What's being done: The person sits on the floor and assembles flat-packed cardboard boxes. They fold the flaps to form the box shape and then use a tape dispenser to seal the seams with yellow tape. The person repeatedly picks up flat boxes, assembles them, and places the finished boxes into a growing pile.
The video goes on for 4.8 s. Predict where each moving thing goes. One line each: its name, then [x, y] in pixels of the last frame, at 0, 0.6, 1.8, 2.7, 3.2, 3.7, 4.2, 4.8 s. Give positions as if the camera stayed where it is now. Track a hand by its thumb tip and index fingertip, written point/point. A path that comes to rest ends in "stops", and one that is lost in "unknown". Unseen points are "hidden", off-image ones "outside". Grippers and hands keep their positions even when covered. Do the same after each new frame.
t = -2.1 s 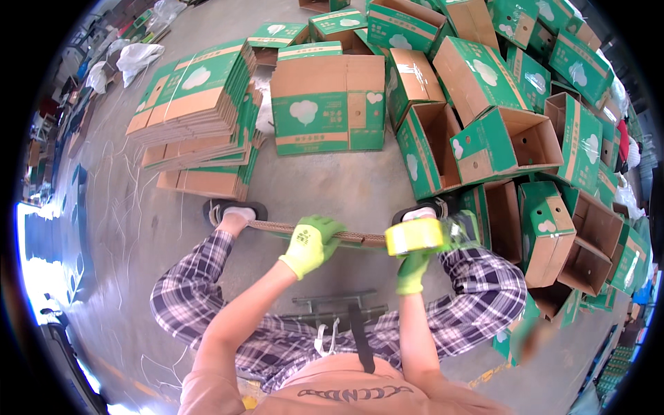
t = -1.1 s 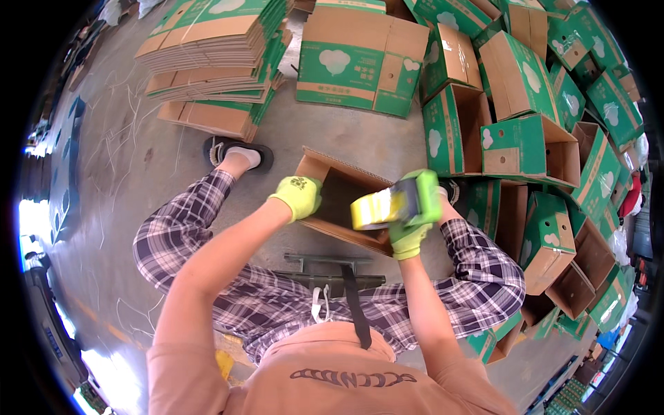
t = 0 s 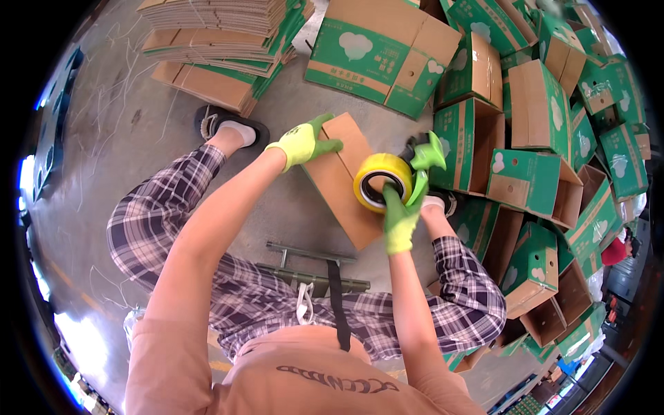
green tape dispenser with yellow tape roll: [397, 174] [379, 189] [405, 214] [392, 168] [353, 211] [632, 256] [533, 310] [510, 280]
green and brown cardboard box: [345, 182] [342, 180] [352, 164] [368, 167] [374, 160] hidden hidden hidden
green and brown cardboard box: [381, 56] [381, 56] [381, 56] [381, 56] [381, 56] [381, 56] [381, 56] [383, 96]
left hand: [339, 148]/[327, 117] [342, 206]/[353, 179] [334, 196]/[334, 176] [349, 188]/[344, 153] [344, 148]/[346, 123] unknown
right hand: [390, 185]/[412, 173] [384, 213]/[394, 193] [395, 220]/[395, 214] [398, 172]/[401, 150] [358, 214]/[362, 211] [624, 281]/[628, 269] [530, 314]/[527, 290] [501, 275]/[497, 255]

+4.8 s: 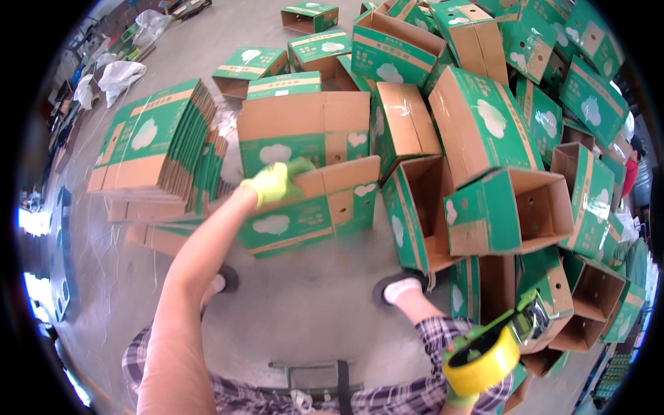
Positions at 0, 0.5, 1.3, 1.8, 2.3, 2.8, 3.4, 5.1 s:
green tape dispenser with yellow tape roll: [496, 348] [395, 298] [388, 300] [308, 292] [365, 264] [341, 296] [228, 259] [349, 306]
green and brown cardboard box: [309, 207] [295, 297] [315, 320] [314, 309] [325, 299] [306, 313] [301, 317] [290, 327]
left hand: [301, 196]/[307, 173] [236, 321]/[233, 308] [256, 321]/[255, 318] [277, 346]/[272, 335] [288, 310]/[254, 270] [281, 288]/[267, 260] [309, 338]/[308, 318] [310, 312]/[320, 306]
right hand: [481, 350]/[475, 326] [383, 307]/[384, 300] [366, 314]/[373, 302] [315, 302]/[318, 280] [361, 273]/[363, 259] [342, 313]/[344, 294] [241, 269]/[232, 258] [359, 321]/[360, 301]

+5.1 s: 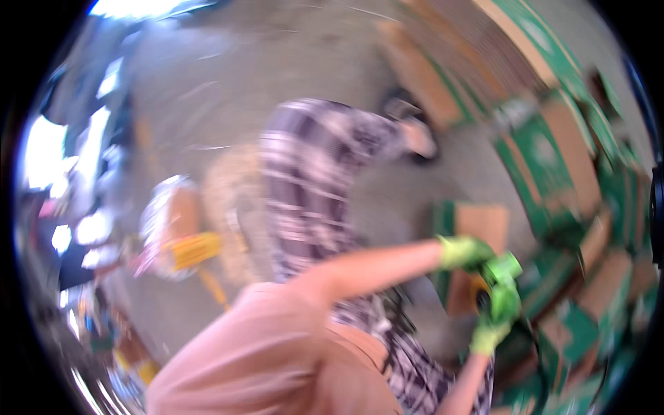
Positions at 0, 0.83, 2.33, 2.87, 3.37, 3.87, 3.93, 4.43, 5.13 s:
green tape dispenser with yellow tape roll: [496, 283] [480, 245] [476, 212] [460, 289] [433, 296] outside outside [514, 385] [513, 342]
green and brown cardboard box: [470, 254] [471, 246] [459, 260] [484, 245] [488, 239] hidden hidden hidden hidden
green and brown cardboard box: [548, 166] [548, 166] [548, 166] [548, 166] [548, 166] [548, 166] [548, 166] [552, 169] [484, 277]
left hand: [486, 261]/[491, 264] [436, 158]/[435, 154] [446, 273]/[461, 251] [455, 251]/[469, 227] [445, 289]/[477, 253] [511, 360]/[538, 351] [496, 320]/[514, 310] [560, 163]/[574, 150] [474, 261]/[489, 259]
right hand: [490, 298]/[505, 289] [474, 275]/[486, 249] [476, 195]/[481, 193] [454, 295]/[460, 286] [487, 240]/[492, 226] outside outside [512, 389]/[521, 369] [512, 319]/[514, 311]

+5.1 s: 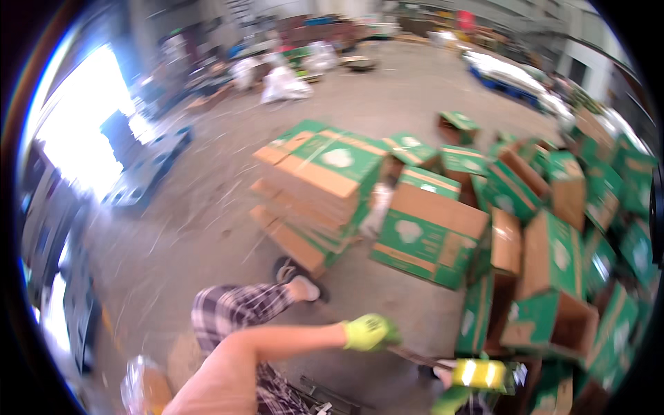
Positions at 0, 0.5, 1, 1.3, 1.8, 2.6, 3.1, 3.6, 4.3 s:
green tape dispenser with yellow tape roll: [488, 375] [433, 356] [426, 369] [429, 368] [359, 349] [421, 348] [401, 356] [399, 356] [380, 334]
green and brown cardboard box: [410, 355] [354, 345] [353, 342] [377, 347] [368, 360] [378, 347] [377, 348] [369, 346] [383, 352]
left hand: [383, 349]/[397, 341] [311, 337]/[306, 317] [316, 314]/[306, 295] [346, 309]/[339, 308] [329, 347]/[336, 341] [373, 323]/[370, 299] [371, 323]/[370, 301] [382, 334]/[387, 338] [371, 311]/[374, 301]
right hand: [467, 362]/[469, 356] [424, 358]/[423, 351] [414, 365]/[415, 363] [415, 367]/[420, 360] [364, 358]/[372, 347] [406, 355]/[422, 346] [401, 375]/[409, 361] [401, 373]/[406, 359] [391, 353]/[389, 333]

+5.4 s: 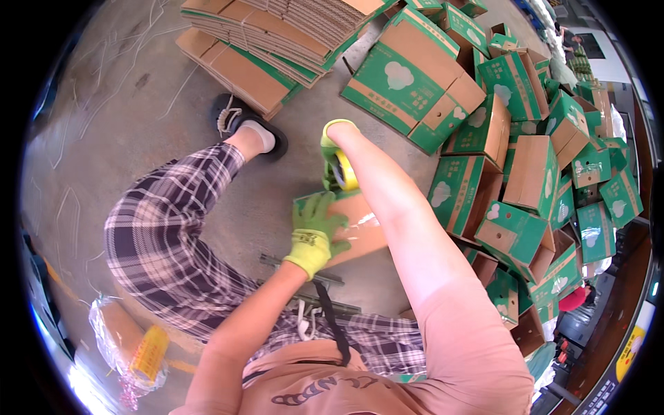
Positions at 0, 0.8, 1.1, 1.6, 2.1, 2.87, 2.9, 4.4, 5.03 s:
green tape dispenser with yellow tape roll: [340, 171] [381, 294] [349, 233] [567, 316] [494, 329] [481, 302] [475, 294] [429, 199] [403, 205]
green and brown cardboard box: [348, 225] [352, 204] [359, 183] [599, 255] [542, 328] stops
green and brown cardboard box: [413, 85] [413, 85] [413, 85] [413, 85] [413, 85] [406, 177] [384, 186] [337, 209] [352, 202]
left hand: [344, 247]/[344, 222] [330, 229]/[326, 180] [329, 217]/[334, 178] [527, 357]/[575, 311] [386, 133]/[403, 108] [384, 182]/[407, 169] [376, 194]/[400, 181] [310, 210]/[307, 185] [350, 168]/[348, 137]
right hand: [332, 152]/[337, 150] [380, 304]/[385, 290] [339, 233]/[345, 233] [555, 335]/[566, 324] [493, 329]/[494, 307] [478, 297]/[482, 278] [469, 286]/[471, 269] [402, 193]/[392, 182] [393, 227]/[410, 211]

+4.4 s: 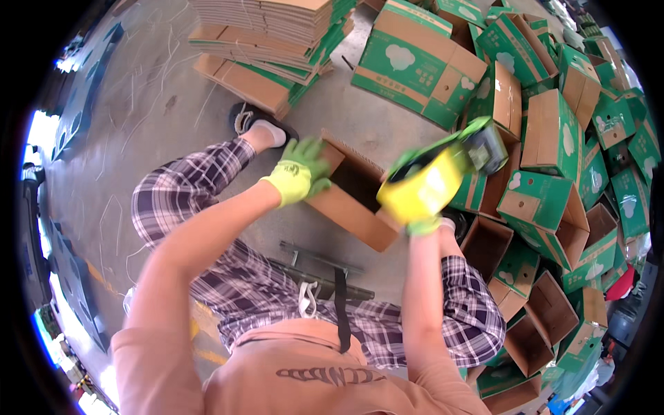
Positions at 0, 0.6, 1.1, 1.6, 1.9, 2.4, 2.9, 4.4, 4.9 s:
green tape dispenser with yellow tape roll: [438, 174] [409, 181] [379, 157] [366, 134] [405, 129] [410, 274] [433, 220] [370, 244] [617, 344]
green and brown cardboard box: [351, 192] [365, 184] [366, 189] [383, 200] [394, 203] [390, 187] [383, 171] [374, 203] hidden
left hand: [321, 191]/[318, 168] [356, 150]/[354, 123] [363, 216]/[373, 193] [376, 230]/[391, 207] [384, 233]/[405, 217] [374, 204]/[375, 179] [366, 145]/[361, 107] [337, 226]/[354, 187] [516, 284]/[548, 231]
right hand: [408, 169]/[400, 160] [402, 204]/[417, 186] [389, 174]/[391, 154] [350, 121]/[356, 121] [397, 117]/[403, 115] [412, 287]/[413, 272] [423, 222]/[426, 217] [358, 238]/[363, 240] [608, 339]/[614, 332]

